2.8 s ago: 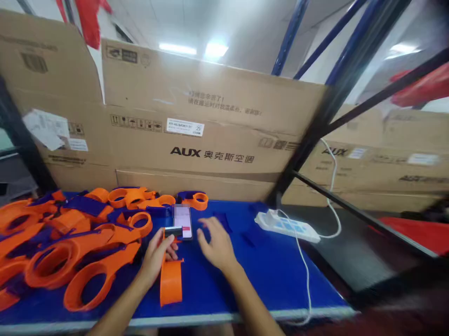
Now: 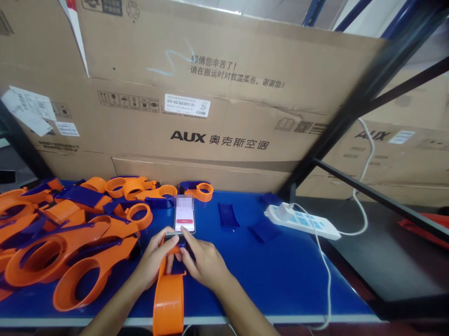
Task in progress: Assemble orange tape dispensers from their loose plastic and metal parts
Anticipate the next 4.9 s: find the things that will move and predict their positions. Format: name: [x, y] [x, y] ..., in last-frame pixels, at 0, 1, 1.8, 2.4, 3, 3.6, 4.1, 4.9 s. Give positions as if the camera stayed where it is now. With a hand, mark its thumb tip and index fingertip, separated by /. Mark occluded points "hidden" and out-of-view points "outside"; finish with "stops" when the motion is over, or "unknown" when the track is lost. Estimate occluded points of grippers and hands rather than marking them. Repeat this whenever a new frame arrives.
orange tape dispenser body: [168, 294] [167, 289] [170, 286] [173, 287] [156, 275] [163, 280] [169, 289] [169, 295]
black plastic strip: [173, 238] [172, 235] [172, 235] [180, 234] [204, 228] [180, 242] stops
metal cutter blade: hidden hidden hidden hidden [161, 222] [167, 227] [175, 234] [180, 238]
left hand: [178, 234]/[179, 242] [175, 233]/[176, 238] [176, 233]/[176, 238] [179, 235]/[180, 236] [161, 221]/[164, 231] [167, 225]/[169, 233] [175, 231]/[180, 236] [184, 240]/[184, 245]
right hand: [185, 250]/[182, 224] [206, 229]/[201, 228] [220, 225]/[222, 219] [200, 233]/[197, 218] [206, 232]/[203, 226] [187, 240]/[184, 235] [183, 247]/[179, 231] [188, 237]/[190, 242]

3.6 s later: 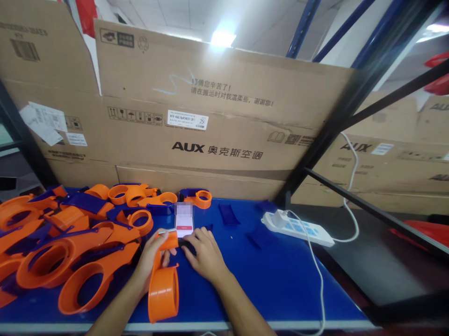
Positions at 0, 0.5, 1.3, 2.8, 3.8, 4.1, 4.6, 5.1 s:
orange tape dispenser body: [163, 285] [166, 298] [169, 306] [151, 284] [210, 250] [254, 213] stops
metal cutter blade: [168, 232] [176, 239] [181, 243] [183, 262] stops
left hand: [168, 231]/[170, 239] [176, 237]/[180, 243] [183, 246]/[183, 251] [159, 228]/[166, 234] [160, 233]/[163, 218] [161, 231]/[166, 223] [163, 230]/[167, 223] [181, 243]/[173, 223]
right hand: [186, 247]/[184, 241] [183, 253]/[179, 236] [188, 242]/[189, 248] [193, 264]/[193, 264] [222, 247]/[214, 227] [250, 213]/[260, 205] [228, 205]/[227, 196] [206, 203]/[209, 199]

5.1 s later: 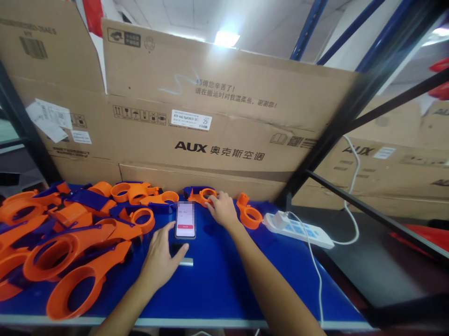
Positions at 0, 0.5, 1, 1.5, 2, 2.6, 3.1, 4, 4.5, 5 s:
orange tape dispenser body: [205, 197] [224, 186] [228, 198] [231, 206] [233, 209] [194, 250] [194, 272] [189, 273] [186, 271] [183, 268]
smartphone: [185, 219] [187, 217] [190, 209] stops
metal cutter blade: [186, 262] [186, 262] [186, 262] [186, 262] [188, 246] hidden hidden hidden hidden [187, 243]
blue plastic cover plate: [196, 190] [220, 174] [221, 183] [227, 191] [230, 192] [190, 229] [193, 246] [190, 246] [194, 241] [233, 215]
black plastic strip: hidden [205, 173] [205, 184] [213, 189] [215, 191] [179, 214] [188, 230] [182, 227] [180, 225] [179, 224]
left hand: [182, 241]/[174, 221] [193, 235]/[184, 211] [197, 222]/[186, 201] [185, 266]/[181, 238] [187, 245]/[195, 232] [182, 229]/[186, 225] [187, 237]/[192, 225] [182, 229]/[184, 233] unknown
right hand: [208, 202]/[211, 199] [228, 196]/[230, 192] [230, 207]/[231, 204] [235, 215]/[236, 212] [238, 218]/[238, 216] [225, 241]/[214, 229] [197, 238]/[205, 247] [195, 239]/[193, 252] [200, 232]/[199, 237] [238, 218]/[242, 207]

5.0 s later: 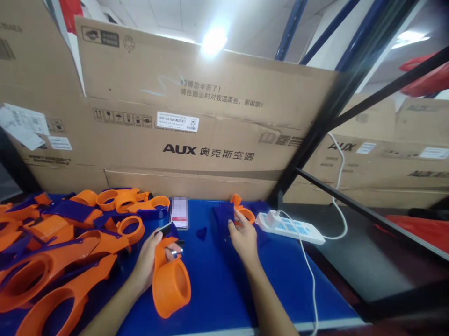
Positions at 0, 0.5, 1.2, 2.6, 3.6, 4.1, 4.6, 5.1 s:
orange tape dispenser body: [170, 282] [167, 279] [172, 283] [180, 284] [181, 289] [173, 294] [174, 297] [166, 297]
small blue plastic side cap: hidden hidden hidden [182, 241] [183, 242] [183, 243] [185, 247] [211, 229]
black plastic strip: [168, 231] [167, 230] [171, 232] [172, 237] [175, 240] [175, 239] [176, 242] [179, 245]
right hand: [229, 220]/[234, 208] [233, 217]/[232, 213] [206, 232]/[204, 226] [186, 251]/[180, 238] [187, 257]/[182, 235] [185, 254]/[184, 238] [186, 255]/[183, 244] [211, 230]/[207, 235]

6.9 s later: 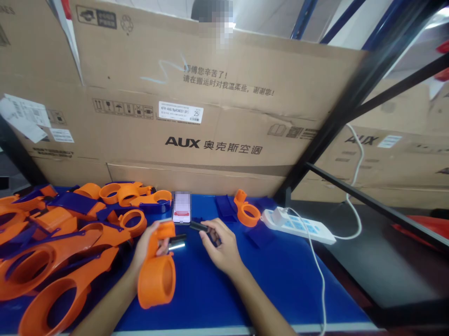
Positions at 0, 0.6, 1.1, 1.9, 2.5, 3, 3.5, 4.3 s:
orange tape dispenser body: [157, 272] [161, 277] [182, 295] [147, 276] [175, 248] [197, 216] [215, 211] [209, 207]
black plastic strip: [199, 227] [188, 233] stops
metal cutter blade: [166, 222] [169, 225] [184, 240] [178, 248] stops
left hand: [162, 221]/[166, 234] [166, 223]/[168, 242] [187, 245]/[189, 250] [152, 220]/[157, 239] [155, 220]/[163, 222] [171, 230]/[176, 218] [183, 259]/[189, 250] [125, 255]/[128, 229]
right hand: [202, 232]/[200, 225] [199, 233]/[195, 228] [190, 239]/[189, 241] [186, 248]/[183, 245] [195, 265]/[185, 241] [203, 237]/[206, 227] [216, 221]/[220, 212] [218, 221]/[219, 207]

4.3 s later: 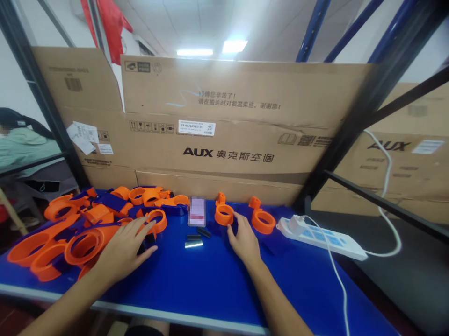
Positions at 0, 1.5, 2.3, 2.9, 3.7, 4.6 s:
orange tape dispenser body: [89, 270] [183, 250] [183, 254] [172, 258] [164, 256] [166, 257]
blue plastic cover plate: hidden [190, 233] [188, 237] [190, 238] [256, 217] [243, 215]
left hand: [150, 245]/[153, 225] [186, 217]/[190, 213] [185, 217]/[188, 217] [176, 213]/[184, 219] [175, 215]/[183, 220] [180, 216]/[182, 227]
right hand: [231, 224]/[232, 211] [195, 228]/[201, 236] [194, 229]/[198, 239] [194, 231]/[191, 234] [250, 217]/[261, 204] [240, 225]/[238, 220]

